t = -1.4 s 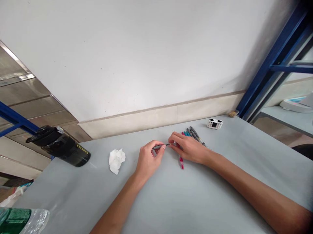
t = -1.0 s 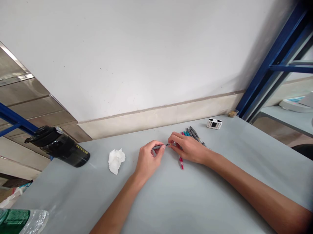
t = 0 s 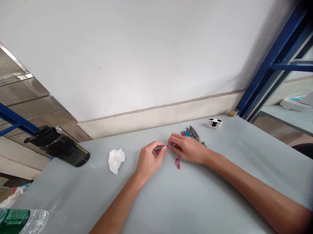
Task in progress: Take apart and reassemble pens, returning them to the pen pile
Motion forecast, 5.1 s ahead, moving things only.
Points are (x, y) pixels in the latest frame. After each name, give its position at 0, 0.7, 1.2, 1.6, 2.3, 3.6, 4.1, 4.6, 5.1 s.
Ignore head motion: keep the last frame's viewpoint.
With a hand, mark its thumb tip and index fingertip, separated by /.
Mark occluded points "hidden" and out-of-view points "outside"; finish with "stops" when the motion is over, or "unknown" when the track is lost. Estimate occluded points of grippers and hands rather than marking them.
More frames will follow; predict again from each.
gray gel pen: (166, 146) (167, 147) (167, 148) (167, 148) (167, 148) (166, 145) (165, 144) (164, 138) (164, 138)
left hand: (165, 147)/(167, 148) (167, 148)/(168, 149) (167, 149)/(168, 150) (167, 149)/(168, 150) (167, 149)/(168, 151) (165, 148)/(166, 147) (162, 146)/(165, 144) (154, 141)/(160, 138) (153, 141)/(159, 139)
right hand: (172, 147)/(172, 148) (172, 147)/(172, 149) (173, 147)/(172, 149) (172, 148)/(172, 149) (173, 147)/(172, 150) (170, 147)/(168, 149) (169, 146)/(169, 147) (174, 138)/(170, 140) (174, 138)/(170, 139)

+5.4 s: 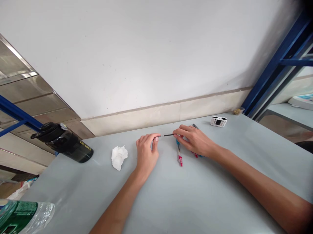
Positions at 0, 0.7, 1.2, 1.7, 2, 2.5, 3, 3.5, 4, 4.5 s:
gray gel pen: (167, 135) (167, 138) (167, 139) (167, 139) (167, 142) (167, 142) stops
teal pen with pink clicker: (179, 152) (179, 152) (179, 152) (179, 152) (179, 152) (179, 152) (179, 152) (179, 152) (173, 152) (171, 152)
left hand: (156, 138)/(162, 137) (160, 140)/(163, 140) (160, 140)/(164, 140) (162, 141)/(165, 141) (164, 143)/(167, 142) (164, 143)/(167, 143) (167, 146)/(170, 145) stops
right hand: (177, 135)/(174, 136) (176, 138)/(173, 139) (176, 139)/(172, 140) (176, 140)/(172, 141) (175, 142)/(172, 143) (174, 143)/(172, 144) (172, 145)/(173, 147) stops

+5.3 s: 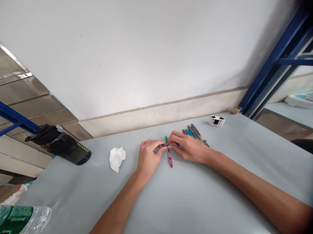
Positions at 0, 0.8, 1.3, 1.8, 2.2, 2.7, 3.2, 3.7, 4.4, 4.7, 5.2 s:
gray gel pen: (166, 144) (166, 140) (166, 140) (166, 140) (166, 137) (168, 140) (167, 137) (193, 125) (202, 131) (200, 131) (192, 132)
left hand: (166, 146)/(167, 144) (165, 143)/(165, 141) (165, 144)/(165, 141) (164, 143)/(165, 141) (162, 142)/(164, 139) (164, 143)/(167, 142) (165, 143)/(166, 141) (165, 144)/(165, 142) (165, 145)/(166, 145) (166, 146)/(168, 146) (177, 158)/(177, 153)
right hand: (170, 146)/(169, 146) (172, 141)/(169, 138) (173, 139)/(170, 140) (173, 139)/(172, 140) (174, 138)/(170, 138) (173, 134)/(180, 142) (172, 134)/(175, 137) (195, 111)/(197, 117) (206, 114)/(211, 125) (206, 112)/(210, 125) (172, 139)/(185, 145)

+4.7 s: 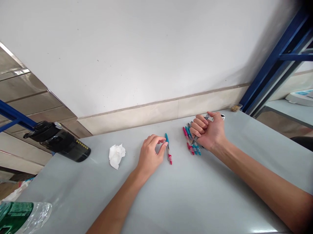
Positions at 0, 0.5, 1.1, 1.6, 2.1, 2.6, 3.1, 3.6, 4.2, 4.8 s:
gray gel pen: (201, 128) (192, 129) (181, 130) (177, 127) (183, 125) (199, 130) (207, 137) hidden hidden hidden
teal pen with pink clicker: (168, 149) (169, 148) (169, 148) (168, 148) (165, 144) (158, 139) (155, 135) (164, 142) (168, 140) (167, 141)
left hand: (166, 143)/(167, 143) (177, 155)/(177, 151) (175, 155)/(175, 153) (175, 154)/(176, 152) (167, 149)/(170, 149) (155, 142)/(160, 135) (155, 137)/(156, 134) (165, 144)/(166, 141) (160, 139)/(162, 145) (159, 137)/(157, 151)
right hand: (206, 110)/(210, 123) (172, 136)/(185, 143) (176, 131)/(178, 133) (175, 129)/(170, 127) (178, 128)/(178, 128) (196, 123)/(194, 120) (196, 122)/(199, 125) (173, 136)/(169, 127) (170, 139)/(176, 144) (170, 143)/(168, 142)

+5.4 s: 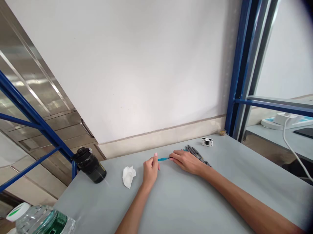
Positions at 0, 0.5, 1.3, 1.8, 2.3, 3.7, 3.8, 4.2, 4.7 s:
teal pen with pink clicker: (167, 159) (161, 154) (162, 158) (162, 155) (162, 157) (163, 155) (163, 155) (167, 159) (168, 164)
left hand: (156, 154)/(157, 169) (147, 152)/(149, 167) (149, 152)/(151, 167) (149, 152)/(150, 166) (149, 152)/(150, 166) (151, 153)/(150, 167) (152, 153)/(150, 167) (159, 156)/(160, 164) (169, 165)/(171, 162)
right hand: (172, 159)/(171, 161) (176, 151)/(174, 153) (172, 158)/(171, 159) (174, 156)/(173, 157) (173, 156)/(172, 158) (174, 155)/(172, 157) (174, 155)/(172, 157) (172, 159)/(169, 160) (171, 163)/(171, 164)

